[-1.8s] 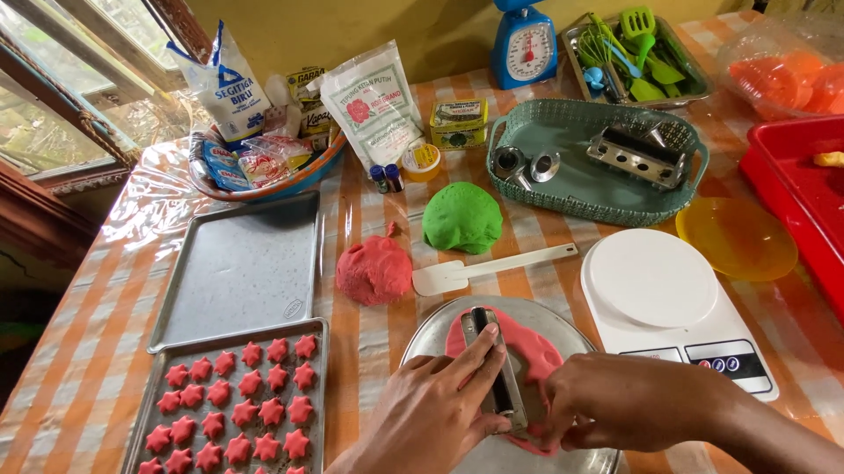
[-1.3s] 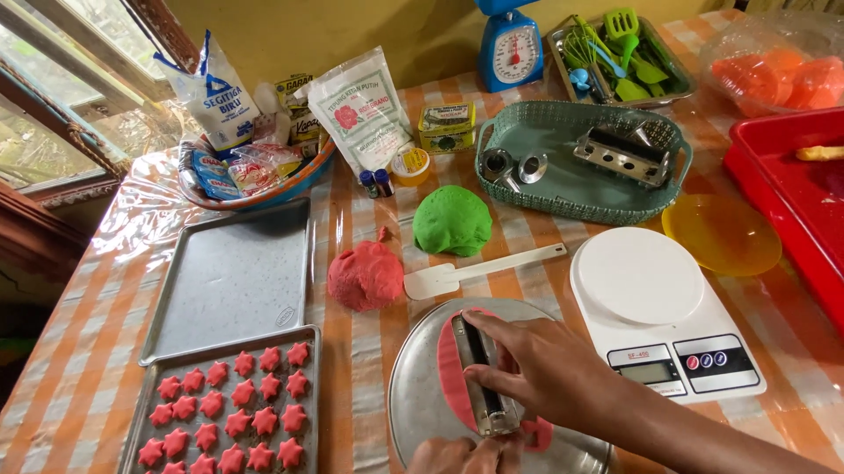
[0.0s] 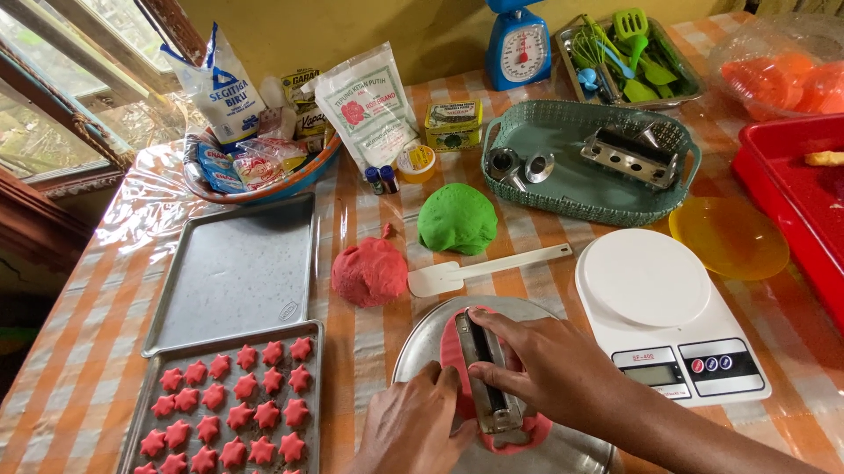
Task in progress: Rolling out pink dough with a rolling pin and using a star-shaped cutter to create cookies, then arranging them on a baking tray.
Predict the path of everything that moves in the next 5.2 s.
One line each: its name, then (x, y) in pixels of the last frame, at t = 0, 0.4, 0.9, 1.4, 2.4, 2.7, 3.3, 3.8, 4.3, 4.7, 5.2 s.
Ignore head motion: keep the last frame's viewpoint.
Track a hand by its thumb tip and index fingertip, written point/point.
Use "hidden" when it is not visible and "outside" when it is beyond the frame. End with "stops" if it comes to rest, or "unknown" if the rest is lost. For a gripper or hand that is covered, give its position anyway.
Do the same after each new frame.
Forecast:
piece of rolled pink dough: (467, 375) (465, 376) (463, 375) (459, 369) (457, 352) (452, 347) (451, 344) (449, 338) (445, 335) (445, 323) (472, 303)
left hand: (475, 424)/(451, 392) (456, 422)/(446, 407) (465, 414)/(448, 384) (420, 389)/(422, 390) (437, 371)/(448, 357) (413, 376)/(425, 343) (449, 340)/(442, 337) (432, 345)/(446, 323) (446, 315)/(452, 321) (444, 290)/(449, 281) (468, 295)/(475, 285)
right hand: (474, 372)/(470, 309) (472, 373)/(471, 311) (471, 373)/(472, 312) (469, 373)/(471, 311) (473, 372)/(474, 311) (473, 370)/(474, 311) (471, 372)/(474, 312) (471, 372)/(475, 314) (473, 373)/(476, 314) (471, 374)/(474, 315) (506, 311)/(493, 289)

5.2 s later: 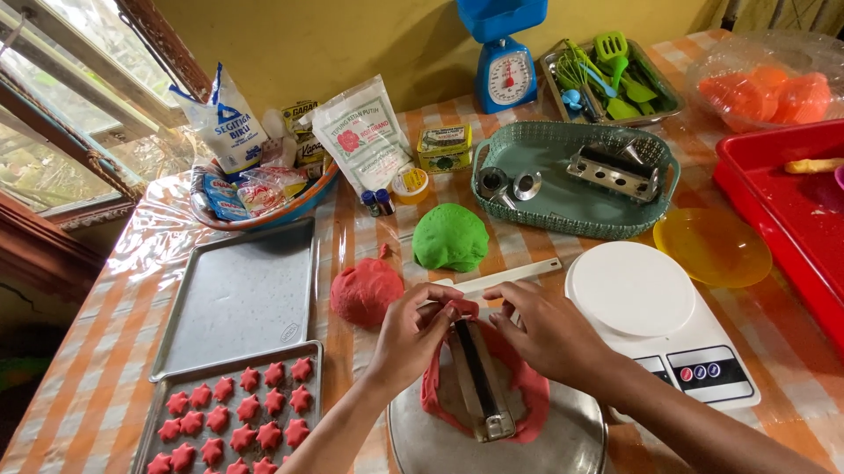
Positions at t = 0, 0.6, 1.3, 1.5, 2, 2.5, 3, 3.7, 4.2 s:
piece of rolled pink dough: (460, 316) (506, 364) (513, 369) (512, 370) (439, 349) (436, 345) (508, 361) (518, 369) (522, 347)
left hand: (456, 308)/(462, 299) (429, 358)/(455, 312) (425, 359)/(442, 309) (428, 358)/(448, 315) (447, 354)/(458, 328) (450, 354)/(453, 329) (438, 329)/(450, 314) (478, 330)/(461, 310) (482, 332)/(466, 298)
right hand: (493, 322)/(481, 302) (487, 330)/(500, 334) (487, 329)/(505, 336) (487, 331)/(505, 335) (461, 336)/(481, 315) (454, 349)/(474, 331) (483, 328)/(492, 316) (489, 330)/(501, 332) (520, 320)/(494, 312)

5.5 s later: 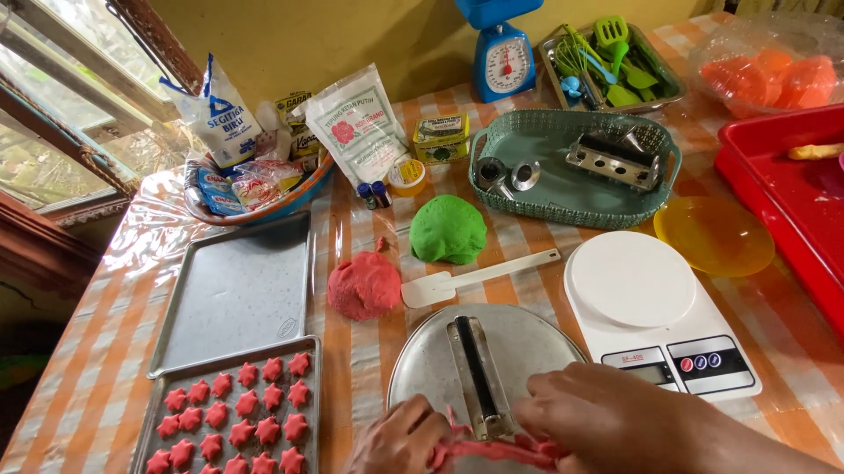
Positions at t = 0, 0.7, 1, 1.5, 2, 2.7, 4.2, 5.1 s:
metal multi-star cookie cutter with black handle: (479, 377) (479, 377) (479, 377) (479, 377) (450, 375) (449, 373) (455, 355) (510, 359)
piece of rolled pink dough: (494, 450) (513, 334) (556, 267) (513, 280) stops
left hand: (457, 446)/(446, 438) (494, 364)/(469, 299) (477, 369)/(464, 326) (446, 468)/(441, 372) (443, 467)/(440, 368) (446, 467)/(441, 377) (447, 466)/(439, 386) (414, 366)/(426, 377)
right hand: (531, 469)/(550, 447) (480, 328)/(463, 310) (520, 249)/(528, 289) (512, 301)/(512, 264) (460, 353)/(457, 305) (459, 367)/(453, 314) (467, 342)/(461, 291) (513, 352)/(490, 300)

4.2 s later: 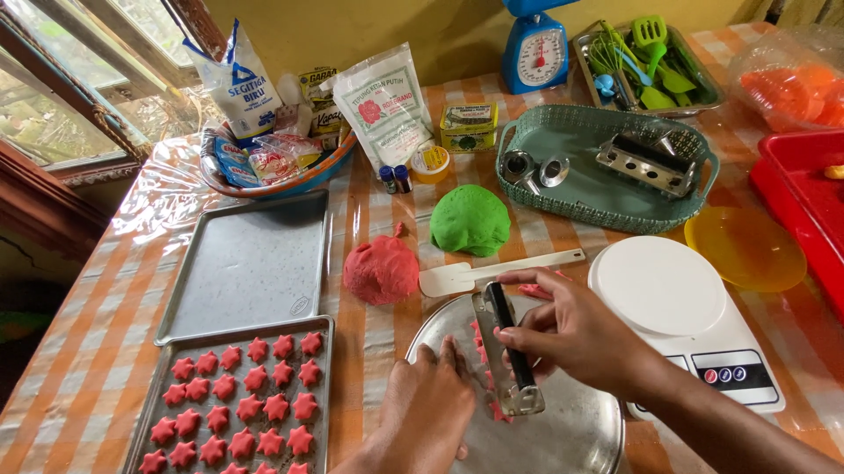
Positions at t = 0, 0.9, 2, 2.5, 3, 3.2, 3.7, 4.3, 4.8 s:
metal multi-star cookie cutter with black handle: (508, 349) (557, 359) (557, 361) (584, 323) (602, 284) (609, 282) (556, 359) (614, 179) (619, 188)
left hand: (460, 459)/(456, 379) (436, 356)/(447, 368) (471, 344)/(465, 342) (475, 310)/(484, 312) (543, 274)/(528, 287) (534, 287)/(530, 283) (433, 402)/(428, 387) (460, 381)/(454, 357) (458, 371)/(457, 350)
right hand: (499, 336)/(492, 284) (543, 351)/(519, 296) (544, 355)/(517, 304) (573, 317)/(550, 257) (586, 278)/(579, 219) (592, 280)/(584, 217) (538, 354)/(516, 303) (629, 181)/(611, 168) (512, 292)/(507, 282)

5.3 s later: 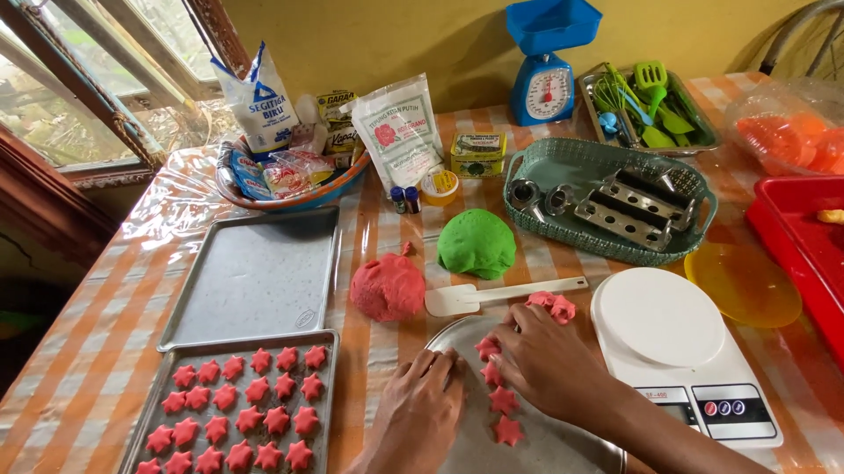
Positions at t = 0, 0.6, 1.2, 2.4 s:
pink star-shaped cookie: (488, 348) (479, 349) (463, 361) outside
left hand: (461, 391)/(461, 366) (469, 376)/(457, 334) (469, 367)/(468, 360) outside
right hand: (493, 361)/(498, 354) (476, 352)/(481, 351) (469, 359)/(467, 361) outside

